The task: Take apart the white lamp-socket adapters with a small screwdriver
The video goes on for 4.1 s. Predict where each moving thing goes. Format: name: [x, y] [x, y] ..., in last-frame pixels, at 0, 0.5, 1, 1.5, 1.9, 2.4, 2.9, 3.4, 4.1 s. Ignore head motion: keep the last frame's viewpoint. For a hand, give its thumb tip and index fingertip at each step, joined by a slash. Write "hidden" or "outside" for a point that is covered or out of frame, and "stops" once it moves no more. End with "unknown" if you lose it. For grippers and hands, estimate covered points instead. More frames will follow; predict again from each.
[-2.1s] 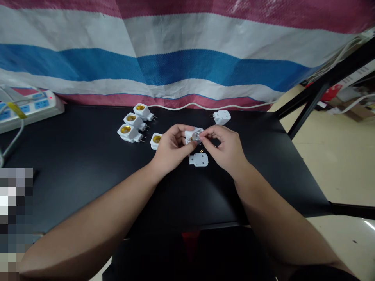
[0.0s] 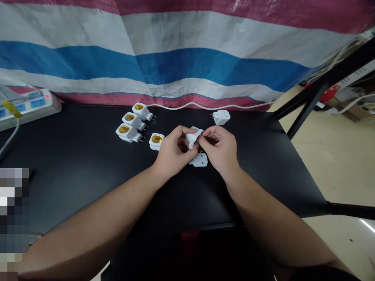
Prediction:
left hand: [200, 148]/[196, 135] [199, 149]/[196, 137] [200, 146]/[193, 134] [200, 143]/[191, 131] [201, 143]/[191, 131] [203, 143]/[190, 132] [201, 143]/[189, 132] [204, 151]/[192, 137] [201, 146]/[186, 135]
right hand: [199, 138]/[202, 137] [200, 137]/[203, 136] [199, 136]/[198, 134] [196, 133]/[195, 130] [198, 132]/[197, 131] [200, 132]/[198, 133] [210, 127]/[207, 130] [209, 129]/[207, 130] [203, 134]/[203, 132]

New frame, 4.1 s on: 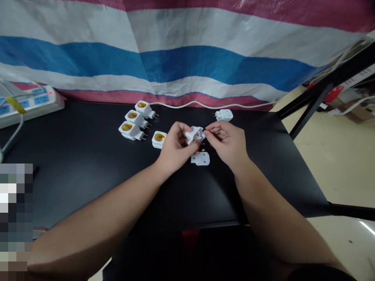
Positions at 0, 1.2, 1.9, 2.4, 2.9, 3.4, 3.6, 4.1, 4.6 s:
left hand: [204, 144]/[189, 134] [203, 147]/[188, 134] [204, 145]/[188, 135] [204, 144]/[188, 134] [203, 144]/[185, 133] [203, 144]/[185, 132] [205, 145]/[186, 133] [205, 142]/[190, 130] [199, 136]/[193, 120]
right hand: [205, 132]/[205, 131] [207, 133]/[204, 134] [205, 133]/[205, 135] [204, 133]/[205, 136] [205, 133]/[204, 134] [206, 133]/[204, 135] [205, 135]/[204, 136] [201, 139]/[214, 131] [201, 137]/[207, 131]

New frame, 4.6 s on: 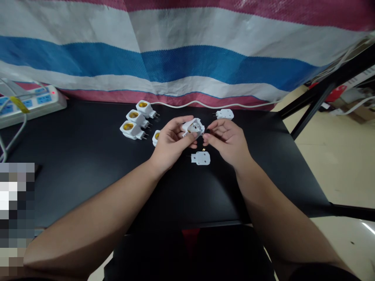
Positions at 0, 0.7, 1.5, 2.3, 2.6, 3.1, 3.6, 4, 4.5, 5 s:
white lamp-socket adapter body: [193, 128] [195, 131] [198, 137] [191, 126] [195, 132] [202, 148] [201, 148] [201, 149] stops
white adapter cover plate: [201, 158] [201, 158] [201, 158] [202, 158] [219, 153] [206, 145] [203, 144] [203, 146] stops
left hand: [200, 135]/[193, 119] [204, 143]/[197, 125] [206, 147]/[204, 128] [193, 125]/[191, 116] [197, 136]/[195, 124] [199, 156]/[201, 142] [198, 155]/[200, 144] [198, 154]/[199, 144] [197, 152]/[197, 145] [200, 144]/[196, 145]
right hand: [201, 136]/[208, 130] [206, 133]/[205, 127] [205, 137]/[206, 128] [201, 164]/[199, 153] [215, 163]/[210, 148] [206, 154]/[201, 143] [203, 153]/[199, 144] [203, 154]/[201, 146] [201, 156]/[202, 149] [201, 155]/[204, 149]

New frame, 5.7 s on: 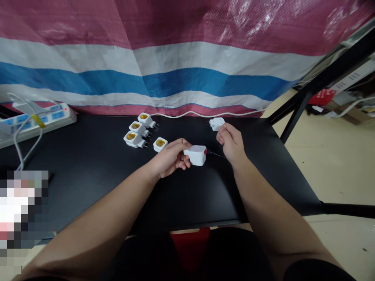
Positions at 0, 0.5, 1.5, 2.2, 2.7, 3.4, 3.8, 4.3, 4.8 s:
white lamp-socket adapter body: [196, 157] [197, 144] [191, 149] [177, 145] [177, 145] [174, 142] [174, 142] [178, 145] [172, 142]
white adapter cover plate: [197, 148] [198, 141] [191, 142] [182, 143] [182, 148] hidden hidden hidden hidden
small blue-handled screwdriver: [211, 153] [211, 151] [211, 148] [214, 131] [212, 135] [208, 139] [209, 138] [211, 141] [208, 138]
left hand: [194, 146]/[189, 148] [198, 149]/[186, 147] [189, 148]/[191, 139] [176, 139]/[188, 136] [190, 139]/[187, 139] [192, 142]/[186, 142] [192, 143]/[188, 138] [194, 146]/[187, 144] [190, 143]/[184, 141]
right hand: [219, 125]/[224, 138] [199, 147]/[200, 137] [208, 150]/[205, 146] [220, 133]/[223, 128] [218, 132]/[215, 134] [210, 141]/[210, 135] [209, 139]/[210, 139] [212, 133]/[212, 141] [209, 137]/[209, 136]

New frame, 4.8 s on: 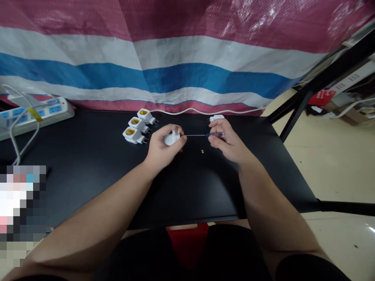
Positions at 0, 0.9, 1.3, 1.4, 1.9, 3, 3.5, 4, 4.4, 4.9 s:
small blue-handled screwdriver: [207, 135] [210, 134] [208, 136] [207, 137] [205, 135] [204, 135] [204, 140] [202, 137] [203, 137] [202, 140]
left hand: [190, 139]/[183, 137] [176, 128]/[174, 129] [178, 128]/[175, 129] [180, 128]/[176, 129] [176, 124]/[171, 128] [181, 129]/[169, 132] [184, 134]/[170, 135] stops
right hand: [209, 134]/[209, 133] [211, 133]/[209, 133] [206, 140]/[205, 135] [206, 140]/[205, 136] [204, 138]/[205, 136] [204, 137]/[204, 134] [206, 132]/[205, 141] [202, 139]/[203, 137] [201, 140]/[203, 137] [203, 134]/[204, 144]

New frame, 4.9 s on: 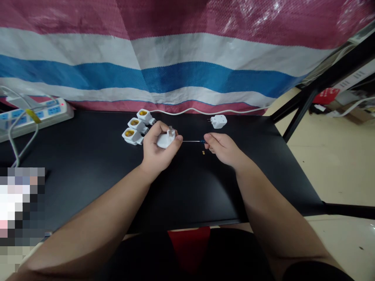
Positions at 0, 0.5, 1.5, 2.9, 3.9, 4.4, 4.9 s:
white lamp-socket adapter body: [166, 139] [162, 136] [163, 135] [162, 134] [167, 138] [167, 141] [162, 121]
small blue-handled screwdriver: [203, 141] [201, 139] [202, 138] [200, 141] [203, 145] [202, 147] [192, 165]
left hand: [184, 136]/[169, 138] [177, 129]/[164, 134] [177, 127]/[164, 132] [179, 131]/[166, 134] [182, 134]/[169, 135] [182, 139]/[173, 136] [171, 128]/[160, 110]
right hand: [204, 135]/[205, 145] [201, 140]/[202, 144] [201, 140]/[201, 137] [198, 142]/[200, 143] [200, 138]/[205, 148] [198, 141]/[206, 153] [191, 162]/[188, 152]

